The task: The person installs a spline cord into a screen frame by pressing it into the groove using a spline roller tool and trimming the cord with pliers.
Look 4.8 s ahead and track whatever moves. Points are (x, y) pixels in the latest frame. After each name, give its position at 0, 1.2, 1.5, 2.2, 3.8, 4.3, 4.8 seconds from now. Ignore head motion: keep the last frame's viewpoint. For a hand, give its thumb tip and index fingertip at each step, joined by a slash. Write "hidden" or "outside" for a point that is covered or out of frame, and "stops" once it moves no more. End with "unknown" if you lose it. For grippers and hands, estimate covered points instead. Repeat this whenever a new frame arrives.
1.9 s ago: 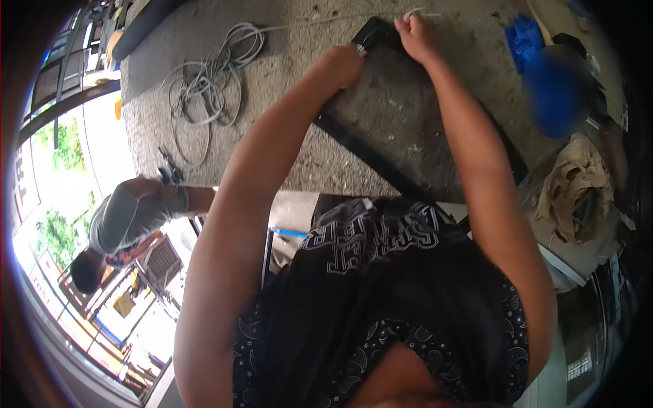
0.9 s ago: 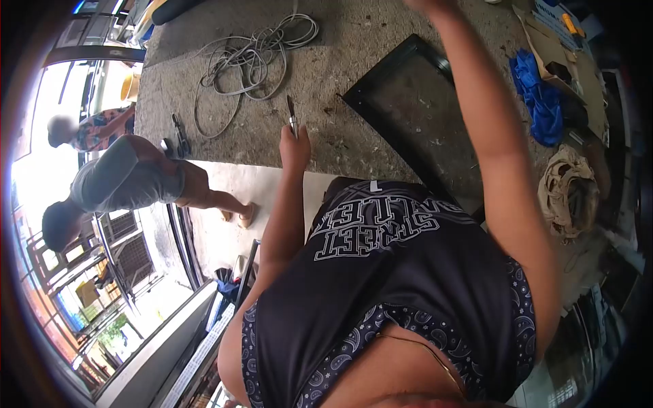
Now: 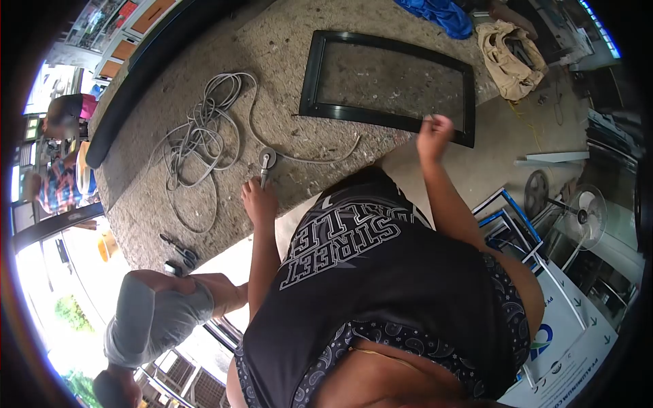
grey spline cord: (206, 133) (199, 145) (202, 138) (202, 144) stops
black screen frame: (390, 84) (427, 66) (418, 70) (364, 73) (320, 55) stops
black and yellow snips: (181, 250) (181, 250) (181, 250) (181, 250) (181, 250) (204, 246) (240, 240)
small black box: (173, 268) (173, 268) (173, 268) (173, 268) hidden (196, 204) (196, 204)
left hand: (268, 182)/(258, 180) (307, 175)/(307, 167) (272, 180)/(252, 175) (219, 248)/(220, 251) unknown
right hand: (426, 117)/(436, 117) (527, 44)/(514, 41) (465, 2)/(456, 10) (394, 43)/(394, 34) unknown

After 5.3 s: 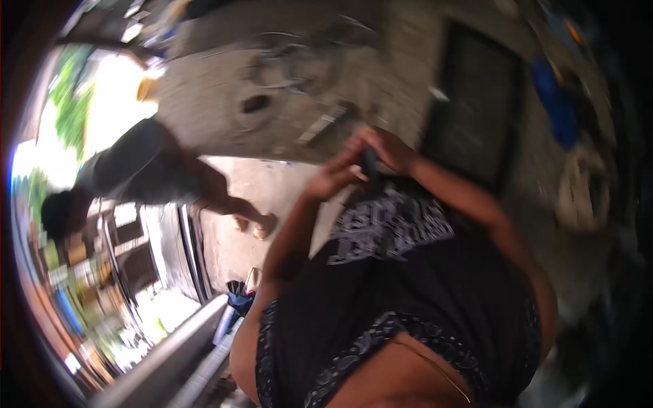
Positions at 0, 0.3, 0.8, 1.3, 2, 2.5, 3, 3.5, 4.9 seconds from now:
black screen frame: (476, 107) (476, 107) (479, 123) (476, 120) (470, 111) stops
black and yellow snips: (367, 158) (404, 160) (407, 174) (415, 170) (419, 168) (422, 158) (426, 151) (429, 143) (432, 128)
left hand: (355, 170)/(362, 149) (405, 185)/(394, 177) (402, 199)/(386, 169) (408, 193)/(390, 169) (412, 193)/(397, 174) (417, 183)/(402, 164) (421, 176)/(406, 151) (428, 172)/(412, 144) (431, 155)/(412, 129)
right hand: (361, 160)/(353, 143) (416, 172)/(416, 162) (444, 178)/(447, 162) stops

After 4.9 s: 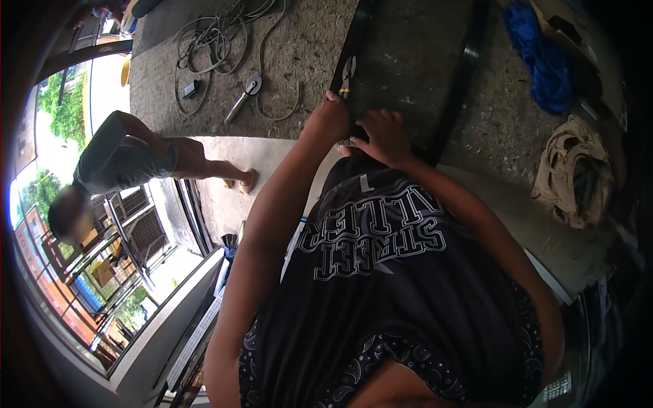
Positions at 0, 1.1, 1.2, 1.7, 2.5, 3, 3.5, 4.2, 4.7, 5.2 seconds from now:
black and yellow snips: (345, 87) (349, 64) (351, 63) (352, 57) (355, 45) (360, 36) (361, 25) (368, 14) stops
left hand: (343, 118)/(322, 91) (337, 99)/(324, 73) (339, 95)/(327, 71) (342, 88)/(327, 64) (346, 74)/(337, 66) (354, 67)/(343, 50) (347, 52)/(343, 51) (363, 45)/(354, 47) (371, 39)/(353, 46) (353, 48)/(347, 39)

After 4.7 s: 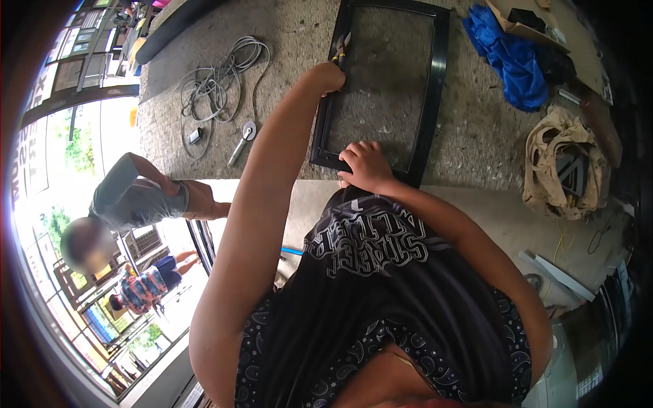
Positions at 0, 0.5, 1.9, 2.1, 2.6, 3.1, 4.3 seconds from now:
black and yellow snips: (339, 55) (339, 51) (342, 47) (341, 45) (344, 35) (345, 24) (268, 35)
left hand: (344, 78)/(330, 88) (331, 89)/(325, 80) (337, 71)/(334, 74) (337, 72)/(335, 70) (338, 62)/(334, 64) (340, 50)/(334, 52) (276, 35)/(282, 38)

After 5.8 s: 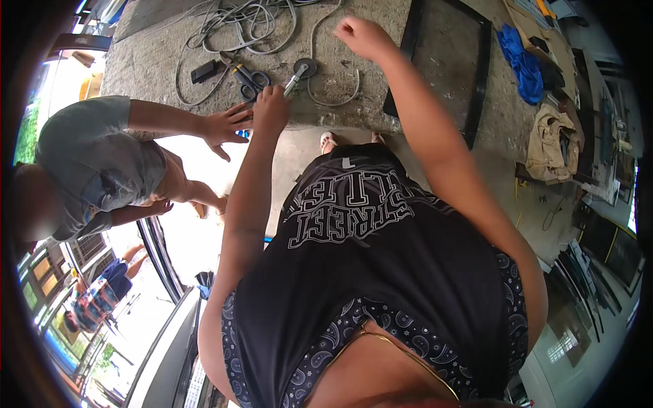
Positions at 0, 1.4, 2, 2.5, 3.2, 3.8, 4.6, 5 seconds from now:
metal spline roller: (296, 79) (416, 96) (439, 97) (441, 93) (450, 77) (443, 41) outside outside
left hand: (291, 98)/(281, 91) (392, 113)/(389, 125) (409, 114)/(399, 118) (410, 112)/(399, 116) (419, 89)/(406, 92) (421, 45)/(406, 47) outside outside
right hand: (333, 35)/(340, 35) (426, 131)/(425, 115) (427, 132)/(424, 115) (429, 132)/(425, 119) (431, 129)/(432, 120) stops

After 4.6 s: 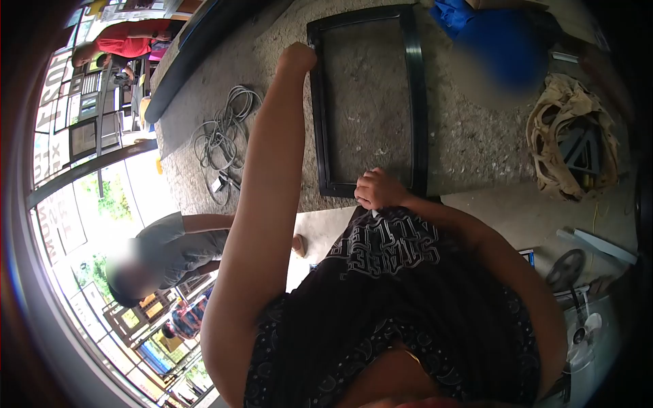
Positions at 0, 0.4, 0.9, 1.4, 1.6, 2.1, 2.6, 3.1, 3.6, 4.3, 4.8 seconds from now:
metal spline roller: (312, 46) (312, 38) (316, 99) (317, 162) (319, 183) (309, 196) (315, 248) (314, 264) (300, 252) (279, 250) (266, 205)
grey spline cord: (221, 140) (221, 140) (221, 140) (221, 140) (221, 140) (221, 140) (225, 144) (214, 151) (247, 123) (246, 133) (247, 136)
left hand: (307, 54)/(302, 60) (308, 45)/(303, 54) (313, 109)/(309, 112) (317, 172)/(316, 180) (320, 192)/(316, 200) (313, 209)/(310, 211) (318, 254)/(323, 258) (314, 264)/(319, 271) (300, 254)/(306, 258) (283, 257)/(286, 258) (262, 212)/(251, 202)
right hand: (361, 200)/(362, 196) (360, 199)/(363, 195) (359, 201)/(362, 197) (359, 202)/(362, 198) (360, 201)/(361, 199) (357, 203)/(359, 198) (300, 214)/(299, 209) (254, 230)/(258, 226) unknown

